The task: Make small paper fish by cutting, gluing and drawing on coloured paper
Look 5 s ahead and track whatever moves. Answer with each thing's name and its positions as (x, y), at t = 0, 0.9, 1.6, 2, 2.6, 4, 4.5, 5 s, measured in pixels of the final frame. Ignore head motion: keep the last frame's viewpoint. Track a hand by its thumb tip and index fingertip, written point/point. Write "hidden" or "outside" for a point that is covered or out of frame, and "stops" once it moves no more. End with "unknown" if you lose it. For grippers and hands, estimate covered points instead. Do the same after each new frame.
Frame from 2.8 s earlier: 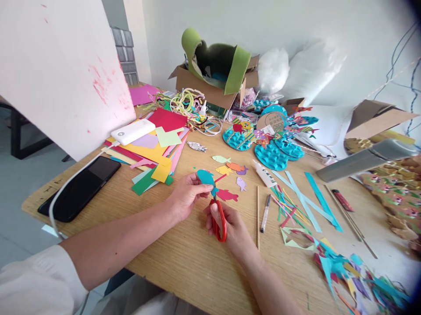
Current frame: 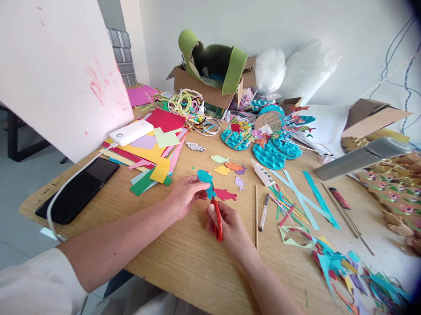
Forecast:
red-handled scissors: (216, 209) (216, 209) (234, 199) (237, 200) (243, 199) (223, 200) stops
blue paper fish with red and yellow stripes: (206, 181) (205, 181) (216, 187) (212, 197) (215, 190) (205, 177) stops
left hand: (214, 185)/(211, 184) (213, 185)/(211, 185) (223, 195)/(225, 195) (219, 202)/(221, 202) (225, 201)/(225, 196) (217, 185)/(212, 182) stops
right hand: (207, 202)/(209, 218) (208, 204)/(210, 219) (232, 194)/(223, 200) (226, 206)/(225, 198) (223, 200)/(232, 197) (217, 200)/(224, 211) stops

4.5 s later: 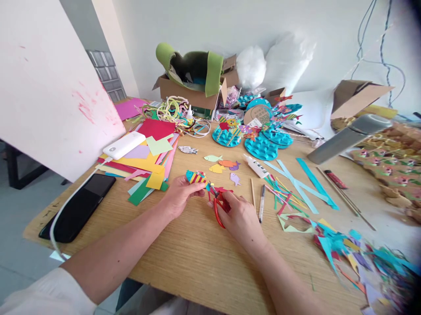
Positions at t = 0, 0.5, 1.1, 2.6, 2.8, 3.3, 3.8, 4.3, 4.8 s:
red-handled scissors: (218, 199) (218, 199) (216, 201) (234, 191) (237, 190) (232, 194) (216, 205) (212, 210) (214, 210)
blue paper fish with red and yellow stripes: (197, 179) (197, 178) (197, 179) (212, 207) (214, 207) (210, 210) (206, 190) (202, 187) (202, 188)
left hand: (209, 184)/(205, 183) (208, 184)/(204, 183) (206, 184)/(205, 185) (216, 205)/(225, 199) (213, 201)/(225, 196) (221, 203)/(218, 204) (211, 187)/(206, 189) (208, 184)/(202, 189) (209, 185)/(201, 189)
right hand: (212, 200)/(220, 208) (211, 201)/(220, 208) (211, 201)/(220, 208) (222, 191)/(222, 194) (225, 191)/(225, 193) (217, 195)/(221, 196) (208, 200)/(211, 212) (203, 203)/(206, 215) (207, 201)/(201, 215)

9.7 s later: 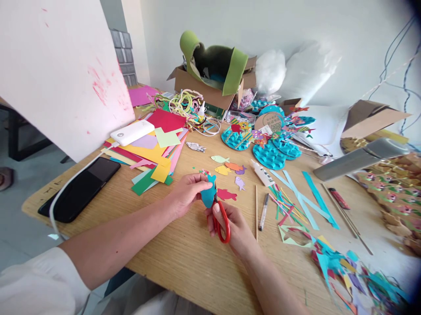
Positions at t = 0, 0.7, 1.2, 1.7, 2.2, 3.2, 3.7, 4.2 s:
red-handled scissors: (218, 211) (218, 211) (218, 211) (218, 211) (218, 212) (248, 197) (243, 198) (244, 197)
blue paper fish with red and yellow stripes: (209, 192) (208, 192) (208, 192) (208, 192) (209, 192) (222, 199) (216, 201) (219, 209)
left hand: (216, 184)/(209, 187) (217, 184)/(210, 187) (216, 184)/(209, 187) (216, 184)/(208, 187) (216, 183)/(208, 187) (212, 195)/(223, 184) (223, 203)/(223, 191) (225, 213)/(226, 199)
right hand: (212, 204)/(207, 217) (211, 203)/(207, 218) (211, 204)/(206, 217) (211, 203)/(206, 218) (211, 204)/(205, 216) (232, 198)/(235, 197) (225, 198)/(230, 196) (226, 197)/(232, 195)

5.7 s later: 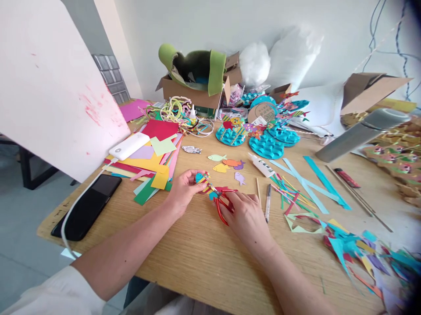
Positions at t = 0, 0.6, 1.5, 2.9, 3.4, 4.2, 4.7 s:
red-handled scissors: (221, 199) (221, 199) (220, 200) (220, 201) (220, 201) (234, 197) (233, 198)
blue paper fish with red and yellow stripes: (205, 185) (206, 186) (205, 185) (205, 186) (205, 185) (213, 202) (214, 204)
left hand: (211, 185)/(206, 174) (211, 185)/(205, 174) (209, 184)/(203, 174) (210, 185)/(203, 175) (211, 184)/(203, 174) (220, 203)/(217, 187) (221, 206)/(220, 190)

